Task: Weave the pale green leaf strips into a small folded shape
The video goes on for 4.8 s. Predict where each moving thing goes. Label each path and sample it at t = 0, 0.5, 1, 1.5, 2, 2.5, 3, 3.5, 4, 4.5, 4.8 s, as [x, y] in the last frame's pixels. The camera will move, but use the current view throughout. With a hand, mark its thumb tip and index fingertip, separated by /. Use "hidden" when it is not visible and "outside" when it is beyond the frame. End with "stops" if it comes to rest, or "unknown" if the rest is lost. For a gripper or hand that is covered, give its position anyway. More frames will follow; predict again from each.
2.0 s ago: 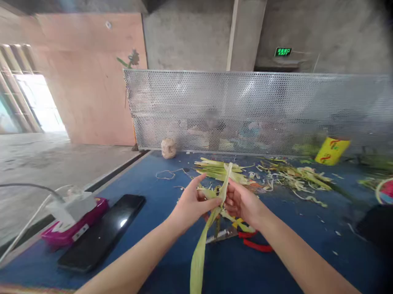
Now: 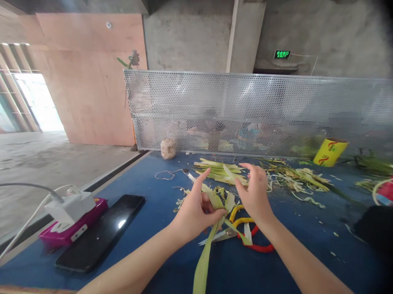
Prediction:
pale green woven leaf strips: [222, 208] [217, 206] [217, 203] [214, 199] [208, 191] [203, 187] [200, 181] [203, 193] [204, 195] [206, 201] [210, 193]
left hand: [226, 212]/[208, 171] [224, 213]/[202, 173] [225, 207]/[193, 176] [223, 200]/[210, 179] [212, 189]/[195, 171] [205, 188]/[191, 173] [202, 182]/[193, 169] [210, 193]/[207, 185] [209, 189]/[200, 184] [208, 186]/[198, 181] [211, 192]/[204, 186]
right hand: [235, 179]/[239, 169] [218, 198]/[220, 207] [218, 193]/[214, 198] [226, 192]/[217, 186] [215, 206]/[210, 207] [220, 197]/[216, 198] [234, 189]/[228, 186] [212, 205]/[202, 201] [212, 217]/[201, 213] [214, 226]/[201, 226] [217, 202]/[217, 201]

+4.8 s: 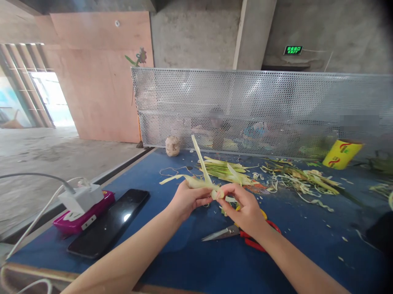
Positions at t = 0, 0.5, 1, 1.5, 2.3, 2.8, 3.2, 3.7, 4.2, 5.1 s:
pale green woven leaf strips: [214, 190] [215, 191] [215, 190] [212, 192] [216, 188] [216, 192] [215, 199] [219, 202] [222, 200] [222, 198]
left hand: [215, 189]/[209, 183] [214, 188]/[205, 178] [213, 186]/[205, 179] [211, 183]/[204, 179] [218, 190]/[210, 183] [217, 188]/[211, 186] [215, 201]/[213, 200] [222, 215]/[219, 198] [221, 210]/[207, 179] [227, 200]/[208, 175]
right hand: [221, 199]/[221, 198] [219, 190]/[221, 194] [224, 189]/[224, 190] [219, 195]/[223, 197] [226, 184]/[231, 188] [224, 195]/[222, 185] [225, 199]/[218, 201] [224, 192]/[219, 195] [229, 187]/[228, 192] [235, 178]/[245, 167]

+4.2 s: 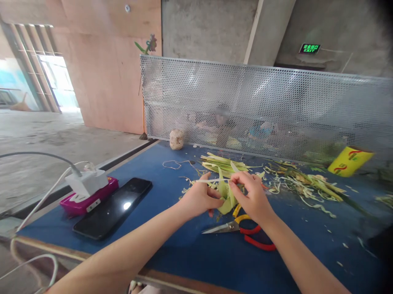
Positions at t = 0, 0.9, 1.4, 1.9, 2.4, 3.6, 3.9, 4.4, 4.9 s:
pale green woven leaf strips: [224, 195] [224, 194] [222, 195] [220, 197] [222, 199] [227, 204] [224, 210] [222, 211] [220, 211]
left hand: [223, 205]/[210, 174] [230, 195]/[212, 170] [230, 197]/[211, 171] [231, 204]/[221, 181] [231, 205]/[223, 188] [235, 205]/[227, 196] [234, 205]/[221, 196] [231, 204]/[221, 192] [226, 204]/[219, 193]
right hand: [232, 184]/[232, 188] [240, 175]/[251, 165] [237, 178]/[232, 170] [226, 190]/[218, 177] [224, 190]/[222, 190] [236, 183]/[225, 175] [223, 198]/[223, 199] [229, 197]/[221, 201] [221, 211]/[224, 213]

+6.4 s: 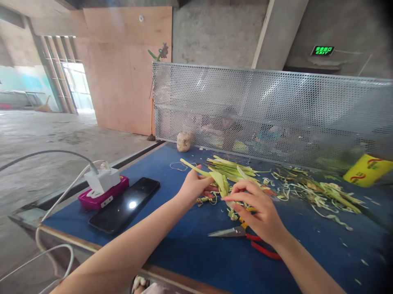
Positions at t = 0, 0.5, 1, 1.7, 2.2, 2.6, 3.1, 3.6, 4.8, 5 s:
pale green woven leaf strips: [220, 181] [219, 180] [218, 180] [218, 175] [216, 172] [225, 186] [224, 183] [218, 180] [229, 185] [227, 182]
left hand: [216, 177]/[201, 167] [216, 178]/[198, 163] [214, 175]/[199, 163] [222, 177]/[208, 164] [216, 168]/[206, 160] [230, 179]/[221, 168] [237, 190]/[227, 173] [230, 181]/[222, 171] [234, 192]/[220, 165] [231, 188]/[217, 161]
right hand: [236, 204]/[226, 202] [231, 196]/[228, 197] [225, 197]/[223, 205] [226, 196]/[223, 206] [226, 205]/[222, 212] [233, 180]/[229, 195] [243, 180]/[247, 187] [224, 197]/[225, 192] [226, 198]/[225, 182] [230, 198]/[222, 184]

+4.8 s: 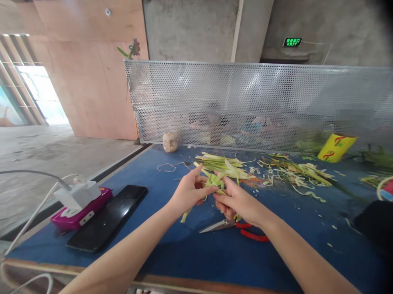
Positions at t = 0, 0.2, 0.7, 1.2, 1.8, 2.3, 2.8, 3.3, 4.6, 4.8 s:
pale green woven leaf strips: [214, 181] [213, 179] [224, 177] [228, 176] [230, 178] [237, 174] [229, 179] [225, 177] [215, 183] [216, 184]
left hand: [218, 188]/[205, 163] [215, 185]/[201, 159] [214, 186]/[186, 151] [218, 189]/[197, 155] [222, 197]/[209, 160] [227, 199]/[210, 162] [215, 175]/[190, 155] [210, 172]/[180, 153] [218, 178]/[191, 154] [222, 180]/[200, 159]
right hand: [212, 194]/[211, 179] [215, 194]/[208, 181] [217, 184]/[216, 185] [220, 179]/[219, 180] [220, 182]/[217, 181] [228, 174]/[226, 170] [220, 181]/[217, 191] [220, 182]/[216, 183] [220, 175]/[212, 165] [222, 175]/[211, 168]

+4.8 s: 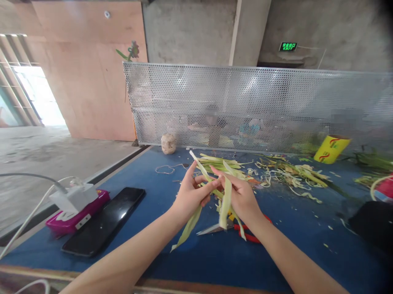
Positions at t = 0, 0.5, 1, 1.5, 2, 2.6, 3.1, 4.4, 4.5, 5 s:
pale green woven leaf strips: [214, 185] [213, 187] [211, 189] [205, 182] [213, 186] [212, 181] [218, 179] [216, 179] [218, 178] [222, 178]
left hand: [220, 182]/[198, 161] [225, 191]/[198, 161] [224, 197]/[194, 160] [211, 181]/[189, 156] [213, 181]/[182, 156] [208, 174]/[179, 149] [216, 191]/[189, 153] [210, 182]/[192, 150] [214, 188]/[194, 150] [219, 195]/[196, 164]
right hand: [220, 177]/[209, 170] [225, 172]/[215, 177] [223, 173]/[212, 180] [219, 186]/[212, 185] [213, 181]/[205, 179] [208, 184]/[209, 192] [212, 182]/[211, 185] [216, 183]/[211, 186] [218, 180]/[210, 183] [218, 178]/[218, 181]

